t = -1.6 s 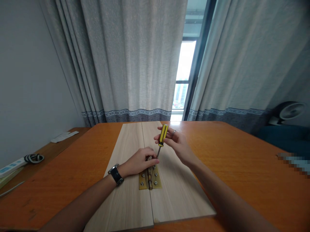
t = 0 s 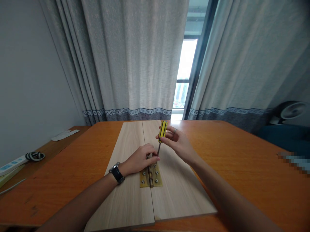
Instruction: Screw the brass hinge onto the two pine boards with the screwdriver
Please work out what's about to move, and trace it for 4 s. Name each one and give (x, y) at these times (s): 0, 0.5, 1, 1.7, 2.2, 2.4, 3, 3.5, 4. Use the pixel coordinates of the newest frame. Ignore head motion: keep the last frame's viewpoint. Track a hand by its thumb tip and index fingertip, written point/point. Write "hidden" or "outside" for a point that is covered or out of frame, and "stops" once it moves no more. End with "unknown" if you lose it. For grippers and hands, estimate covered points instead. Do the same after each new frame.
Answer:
left hand: (161, 159)/(156, 161) (160, 157)/(158, 162) (160, 159)/(157, 164) (159, 160)/(156, 165) (159, 160)/(157, 164) (159, 160)/(156, 164) (159, 160)/(157, 164) (159, 161)/(157, 164) (158, 167)/(156, 167)

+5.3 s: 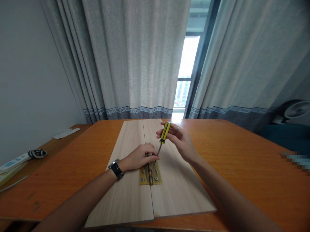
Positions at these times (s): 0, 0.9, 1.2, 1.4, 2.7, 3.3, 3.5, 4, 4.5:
left hand: (160, 158)/(157, 161) (159, 156)/(156, 159) (159, 158)/(157, 160) (159, 157)/(156, 160) (158, 158)/(158, 161) (156, 163)/(155, 165) (156, 163)/(155, 164) (157, 162)/(155, 164) (156, 166)/(154, 166)
right hand: (164, 133)/(161, 124) (157, 141)/(157, 127) (157, 143)/(156, 132) (157, 143)/(156, 132) (152, 150)/(161, 144) stops

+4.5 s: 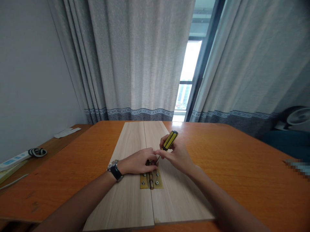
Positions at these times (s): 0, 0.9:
yellow and black screwdriver: (168, 143) (179, 136)
left hand: (157, 169)/(155, 169) (158, 161)/(156, 162)
right hand: (154, 151)/(162, 148) (165, 136)/(172, 139)

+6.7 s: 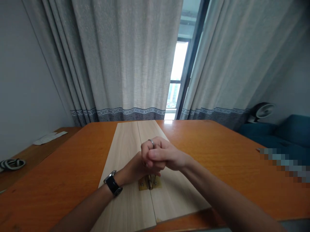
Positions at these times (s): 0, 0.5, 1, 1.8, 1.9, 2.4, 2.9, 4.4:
yellow and black screwdriver: hidden (157, 159) (155, 149) (151, 157) (152, 154) (157, 151) (154, 152) (159, 149)
right hand: (143, 152)/(146, 166) (146, 142)/(154, 155) (149, 136)/(149, 144) (145, 146)/(145, 159) (147, 136)/(144, 144) (149, 141)/(149, 136) (157, 150)/(150, 142) (158, 147)/(153, 149)

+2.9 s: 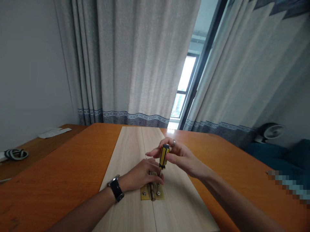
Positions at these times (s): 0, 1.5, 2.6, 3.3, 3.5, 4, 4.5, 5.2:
left hand: (169, 185)/(164, 185) (166, 180)/(164, 181) (167, 181)/(160, 180) (164, 179)/(163, 181) (164, 178)/(161, 181) (163, 178)/(160, 181) (163, 177)/(163, 181) (164, 177)/(163, 179)
right hand: (167, 158)/(159, 149) (165, 155)/(160, 156) (163, 160)/(162, 151) (165, 159)/(161, 147) (163, 162)/(160, 151) (167, 159)/(162, 148) (165, 162)/(162, 142) (161, 163)/(157, 151)

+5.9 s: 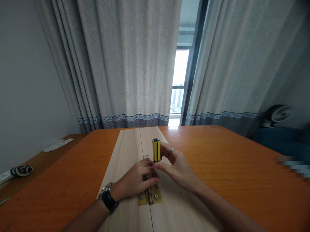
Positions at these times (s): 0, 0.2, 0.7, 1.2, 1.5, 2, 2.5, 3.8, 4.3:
right hand: (154, 163)/(151, 145) (157, 162)/(154, 140) (158, 160)/(154, 141) (156, 160)/(153, 147) (160, 156)/(154, 144) (155, 160)/(151, 148) (160, 155)/(153, 142) (157, 157)/(153, 141) (161, 155)/(152, 146)

